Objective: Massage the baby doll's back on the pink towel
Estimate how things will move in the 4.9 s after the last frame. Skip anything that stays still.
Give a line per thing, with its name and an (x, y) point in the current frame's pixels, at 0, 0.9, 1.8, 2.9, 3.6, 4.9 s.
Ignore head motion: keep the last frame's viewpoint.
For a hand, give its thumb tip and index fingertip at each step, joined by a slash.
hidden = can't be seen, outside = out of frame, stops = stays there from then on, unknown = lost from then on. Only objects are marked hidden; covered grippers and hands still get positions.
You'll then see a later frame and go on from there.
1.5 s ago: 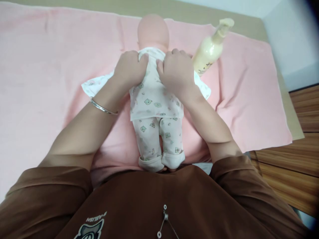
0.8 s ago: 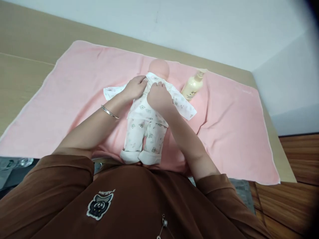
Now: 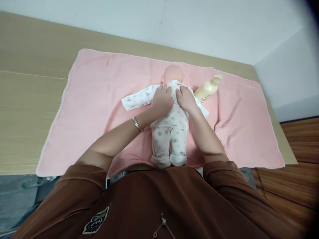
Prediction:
left hand: (169, 97)/(171, 88) (169, 93)/(168, 87) (168, 91)/(166, 87) (169, 96)/(169, 87) (168, 96)/(169, 86) (166, 89)/(164, 88)
right hand: (176, 88)/(176, 90) (172, 89)/(177, 85) (173, 90)/(181, 87) (176, 87)/(179, 84) (173, 94)/(179, 85) (171, 88)/(176, 90)

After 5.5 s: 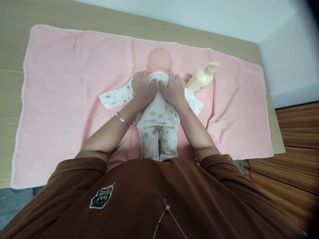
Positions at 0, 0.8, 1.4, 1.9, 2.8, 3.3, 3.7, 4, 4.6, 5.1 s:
left hand: (154, 80)/(151, 78) (157, 87)/(159, 78) (160, 87)/(157, 80) (156, 81)/(155, 81) (156, 81)/(153, 76) (156, 82)/(152, 76) (156, 82)/(152, 76) (154, 82)/(150, 79) (156, 90)/(160, 88) (163, 88)/(159, 79)
right hand: (160, 80)/(167, 81) (164, 79)/(168, 80) (163, 81)/(167, 82) (161, 84)/(164, 80) (161, 83)/(165, 81) (161, 82)/(165, 81) (161, 83)/(166, 82) (161, 82)/(166, 82) (160, 85)/(169, 76) (164, 85)/(164, 77)

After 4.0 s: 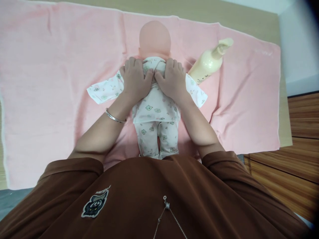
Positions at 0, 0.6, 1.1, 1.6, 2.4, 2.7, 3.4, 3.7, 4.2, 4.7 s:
left hand: (149, 70)/(145, 67) (152, 80)/(157, 77) (160, 78)/(156, 66) (154, 75)/(151, 65) (157, 73)/(157, 73) (152, 66)/(148, 64) (156, 64)/(146, 63) (152, 67)/(146, 65) (146, 69)/(147, 63) (146, 68)/(147, 66)
right hand: (158, 70)/(164, 69) (157, 73)/(167, 62) (161, 73)/(162, 63) (160, 70)/(160, 59) (162, 63)/(166, 67) (157, 68)/(155, 66) (159, 65)/(163, 68) (159, 64)/(164, 69) (159, 70)/(165, 66) (159, 76)/(150, 57)

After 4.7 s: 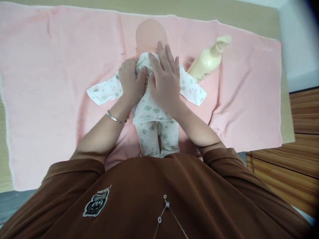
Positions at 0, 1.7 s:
baby doll in white patterned pajamas: (155, 100) (164, 101)
left hand: (145, 68)/(145, 66) (176, 22)/(197, 39)
right hand: (158, 76)/(149, 57) (205, 35)/(209, 1)

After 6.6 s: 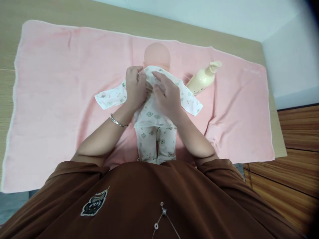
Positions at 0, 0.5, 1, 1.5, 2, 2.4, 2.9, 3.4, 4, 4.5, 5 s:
left hand: (141, 67)/(144, 69) (146, 76)/(149, 74) (146, 78)/(147, 74) (145, 79)/(148, 74) (157, 82)/(155, 79) (155, 81)/(150, 71) (158, 83)/(155, 76) (162, 89)/(159, 79) (159, 88)/(157, 75) (157, 81)/(152, 72) (157, 79)/(150, 75)
right hand: (156, 86)/(148, 74) (150, 98)/(152, 80) (149, 101)/(152, 82) (154, 90)/(164, 75) (161, 79)/(169, 69) (159, 91)/(165, 80) (163, 85)/(166, 77) (163, 82)/(167, 74) (162, 83)/(164, 76) (160, 83)/(160, 85) (158, 78)/(165, 80)

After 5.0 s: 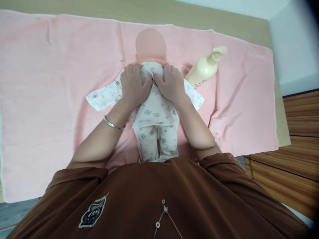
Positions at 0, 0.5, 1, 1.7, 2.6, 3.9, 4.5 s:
left hand: (152, 72)/(144, 68) (156, 85)/(154, 70) (152, 82)/(150, 69) (157, 83)/(152, 68) (148, 72)/(145, 65) (148, 76)/(148, 69) (149, 76)/(146, 69)
right hand: (154, 72)/(161, 74) (156, 72)/(161, 73) (158, 78)/(157, 65) (159, 77)/(157, 63) (155, 86)/(155, 69) (153, 77)/(160, 71) (154, 77)/(160, 74)

